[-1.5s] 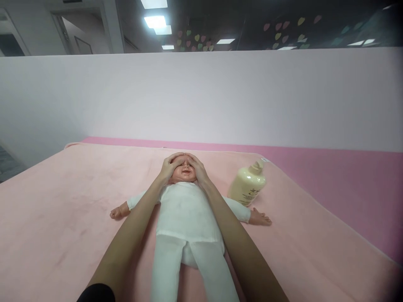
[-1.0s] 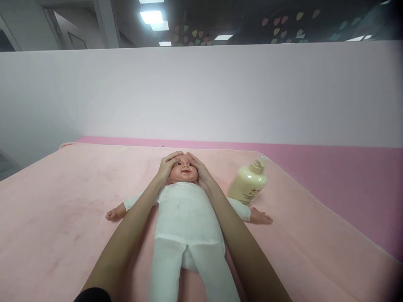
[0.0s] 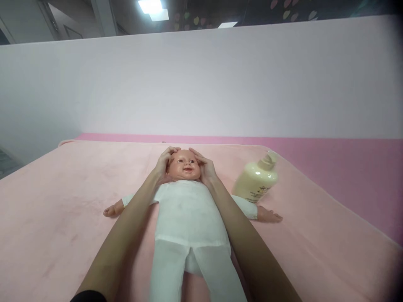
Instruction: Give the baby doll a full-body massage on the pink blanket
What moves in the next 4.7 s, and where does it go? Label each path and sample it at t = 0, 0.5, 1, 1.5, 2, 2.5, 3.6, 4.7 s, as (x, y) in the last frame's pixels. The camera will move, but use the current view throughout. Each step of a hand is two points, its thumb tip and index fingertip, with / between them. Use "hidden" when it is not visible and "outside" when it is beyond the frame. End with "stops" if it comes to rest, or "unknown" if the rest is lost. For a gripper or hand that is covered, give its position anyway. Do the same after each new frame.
left hand: (175, 155)/(176, 154) (181, 155)/(176, 153) (176, 158)/(177, 152) (178, 163)/(176, 152) (184, 176)/(177, 157) (178, 170)/(177, 156) (174, 166)/(176, 156) (174, 168)/(177, 157)
right hand: (194, 155)/(190, 149) (192, 154)/(189, 149) (194, 156)/(190, 150) (198, 163)/(196, 158) (193, 179)/(197, 161) (194, 177)/(197, 160) (196, 174)/(195, 158) (195, 174)/(197, 161)

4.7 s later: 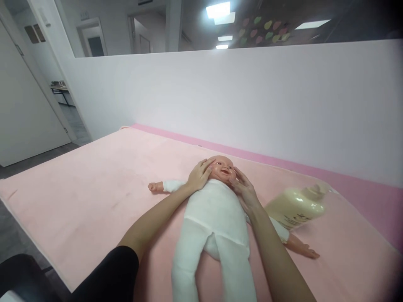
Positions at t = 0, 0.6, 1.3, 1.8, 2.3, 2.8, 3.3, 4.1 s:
left hand: (211, 167)/(215, 159) (214, 164)/(217, 156) (215, 163)/(217, 155) (223, 173)/(221, 155) stops

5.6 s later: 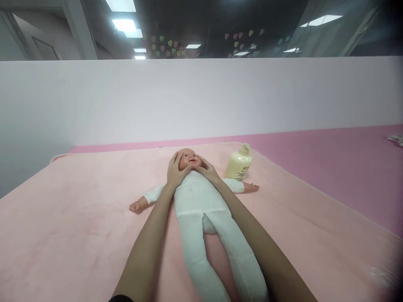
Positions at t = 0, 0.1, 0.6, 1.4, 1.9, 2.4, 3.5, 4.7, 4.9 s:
right hand: (194, 165)/(196, 155) (194, 165)/(195, 154) (194, 164)/(195, 155) (196, 162)/(196, 155) (198, 161)/(195, 155) (198, 160)/(196, 155) (196, 163)/(196, 155) (200, 159)/(195, 155) (196, 164)/(195, 155)

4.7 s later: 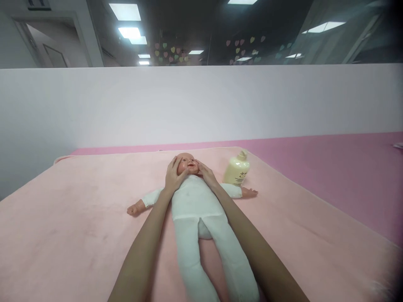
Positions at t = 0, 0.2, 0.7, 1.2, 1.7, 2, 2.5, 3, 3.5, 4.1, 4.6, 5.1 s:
left hand: (187, 169)/(181, 158) (189, 171)/(181, 157) (183, 168)/(180, 158) (181, 167)/(180, 158) (187, 171)/(180, 158) (184, 169)/(180, 158) (180, 167)/(180, 159) (176, 173)/(179, 159) (177, 177)/(179, 159) (175, 174)/(179, 159) (187, 171)/(180, 159) (185, 170)/(180, 159)
right hand: (198, 163)/(194, 160) (194, 168)/(194, 160) (200, 164)/(192, 161) (198, 165)/(193, 161) (195, 168)/(193, 161) (196, 167)/(193, 161) (197, 166)/(193, 161) (197, 167)/(195, 165) (198, 165)/(195, 165) (194, 171)/(194, 162) stops

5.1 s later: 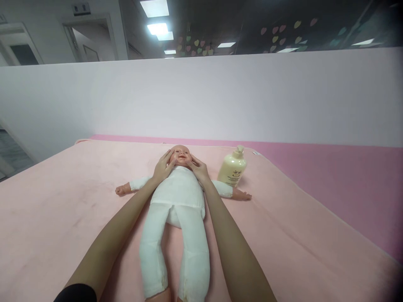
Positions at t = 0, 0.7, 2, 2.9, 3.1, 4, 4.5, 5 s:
left hand: (176, 160)/(175, 150) (168, 148)/(171, 142) (237, 146)/(241, 152) (198, 196)/(205, 198) (191, 200)/(199, 191) (167, 194)/(170, 180) (164, 220)/(180, 211) (167, 202)/(175, 187)
right hand: (186, 160)/(189, 153) (196, 149)/(193, 159) (244, 140)/(233, 140) (240, 141)/(235, 141) (242, 125)/(231, 126) (170, 191)/(166, 183) (194, 182)/(191, 176) (194, 185)/(191, 178)

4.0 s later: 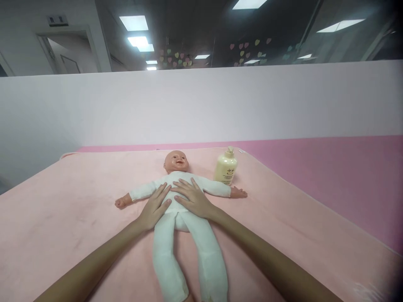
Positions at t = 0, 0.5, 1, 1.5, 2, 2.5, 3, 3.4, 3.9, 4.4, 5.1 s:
left hand: (170, 200)/(171, 185) (173, 226)/(187, 215) (172, 207)/(177, 192) (168, 205)/(169, 187) (169, 214)/(187, 218) (180, 210)/(190, 201) (171, 199)/(170, 185) (170, 199)/(173, 187) (168, 202)/(176, 196) (182, 207)/(190, 197) (170, 200)/(174, 186)
right hand: (174, 197)/(168, 189) (194, 185)/(190, 179) (194, 188)/(190, 182) (179, 201)/(172, 191) (193, 188)/(188, 180) (193, 188)/(188, 181) (183, 208)/(171, 200) (180, 197)/(176, 186) (189, 188)/(190, 179) (195, 188)/(189, 182) (178, 203)/(171, 190)

